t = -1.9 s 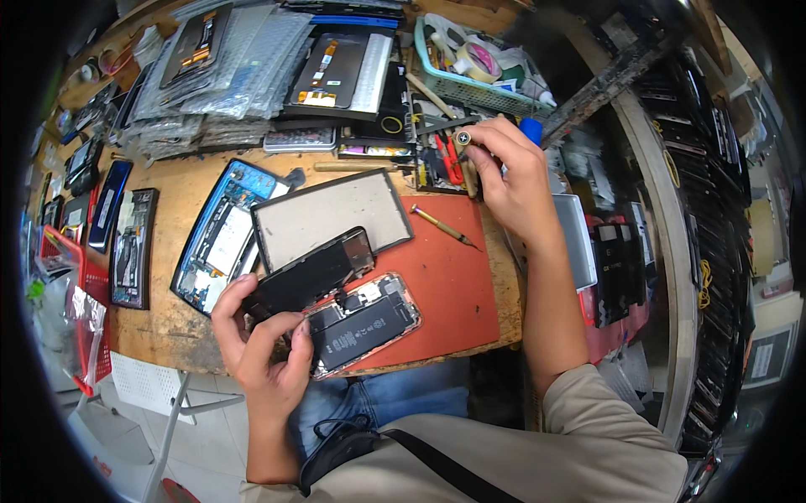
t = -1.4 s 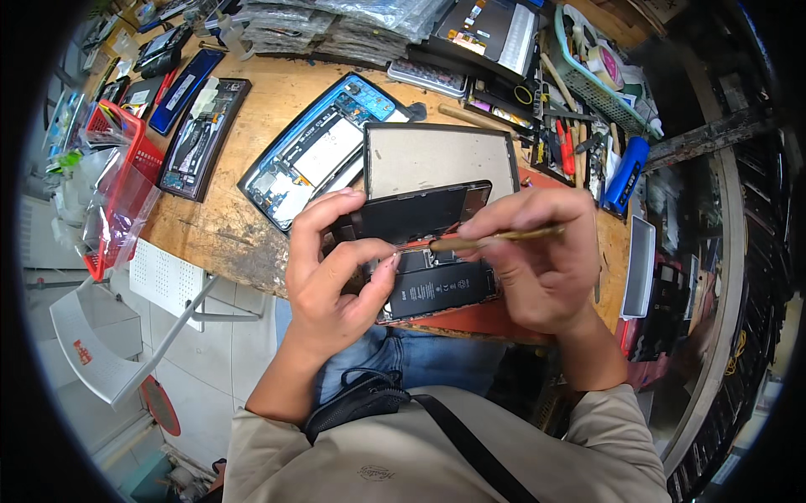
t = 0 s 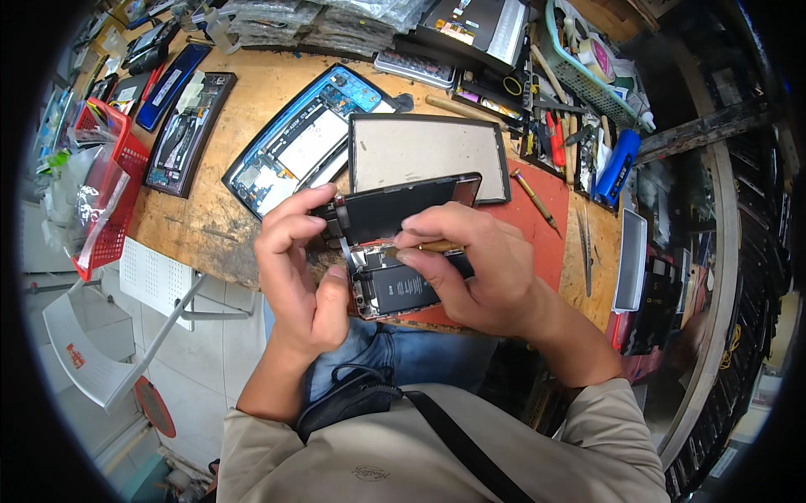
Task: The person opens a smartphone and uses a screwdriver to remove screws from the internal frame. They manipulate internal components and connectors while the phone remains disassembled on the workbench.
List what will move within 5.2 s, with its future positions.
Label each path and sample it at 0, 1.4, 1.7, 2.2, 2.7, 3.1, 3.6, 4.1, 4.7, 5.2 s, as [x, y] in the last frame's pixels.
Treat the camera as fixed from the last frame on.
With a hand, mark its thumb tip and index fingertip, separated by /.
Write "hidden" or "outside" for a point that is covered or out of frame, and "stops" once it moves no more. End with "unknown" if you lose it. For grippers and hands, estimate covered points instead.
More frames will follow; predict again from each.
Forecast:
brass precision screwdriver: [435, 246] [444, 235] [445, 239] [438, 240] [440, 221] [422, 228] [413, 239] [429, 234] [425, 241] [424, 242]
left hand: [331, 269]/[314, 222] [370, 256]/[370, 247] [370, 257]/[372, 249] [372, 259]/[367, 247] [365, 280]/[364, 259] [369, 288]/[366, 263] [372, 291]/[369, 268] [367, 280]/[361, 262] stops
right hand: [407, 255]/[411, 224] [437, 236]/[449, 197] [425, 242]/[444, 201] [433, 238]/[445, 202] [429, 226]/[446, 156] [417, 235]/[435, 154] [400, 249]/[403, 176] [425, 243]/[445, 157] [422, 244]/[437, 162] [422, 244]/[434, 164]

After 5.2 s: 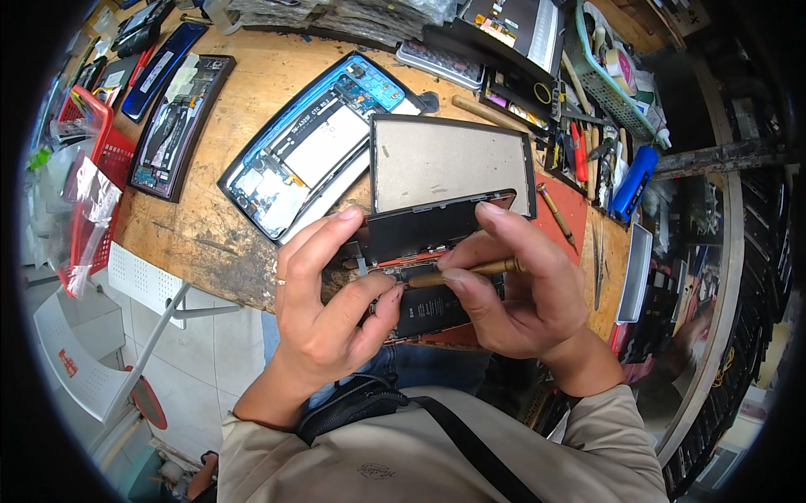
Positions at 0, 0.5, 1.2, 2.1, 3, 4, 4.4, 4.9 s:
brass precision screwdriver: [460, 272] [459, 271] [452, 263] [458, 269] [457, 272] [448, 261] [448, 262] [426, 270]
left hand: [382, 289]/[383, 278] [382, 289]/[384, 276] [390, 296]/[369, 254] [382, 284]/[381, 271] [378, 286]/[379, 273] [382, 312]/[324, 243] [380, 307]/[336, 243] [375, 305]/[337, 244]
right hand: [452, 268]/[481, 190] [438, 274]/[467, 204] [446, 258]/[478, 186] [441, 270]/[472, 204] [436, 273]/[469, 204] [420, 259]/[439, 195] [419, 259]/[438, 195] [413, 274]/[389, 214]

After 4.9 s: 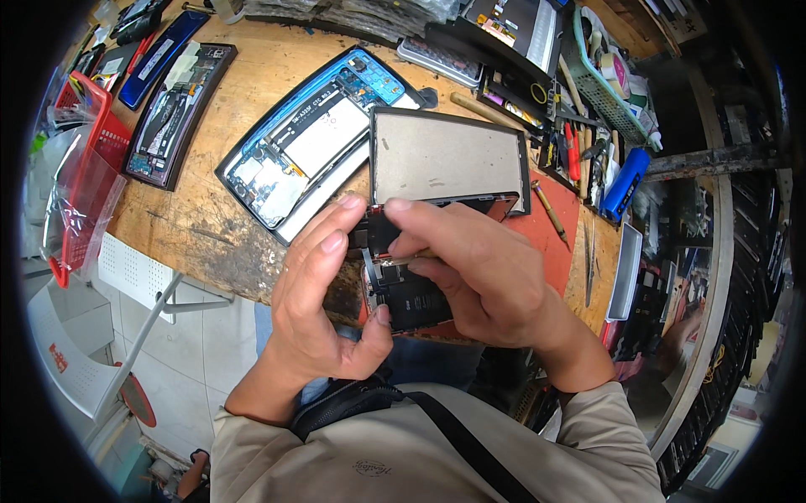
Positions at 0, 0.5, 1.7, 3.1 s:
brass precision screwdriver: [426, 260] hidden [447, 251] [445, 260]
right hand: [411, 266]/[392, 202] [415, 288]/[391, 221] [414, 257]/[441, 194] [417, 271]/[452, 234]

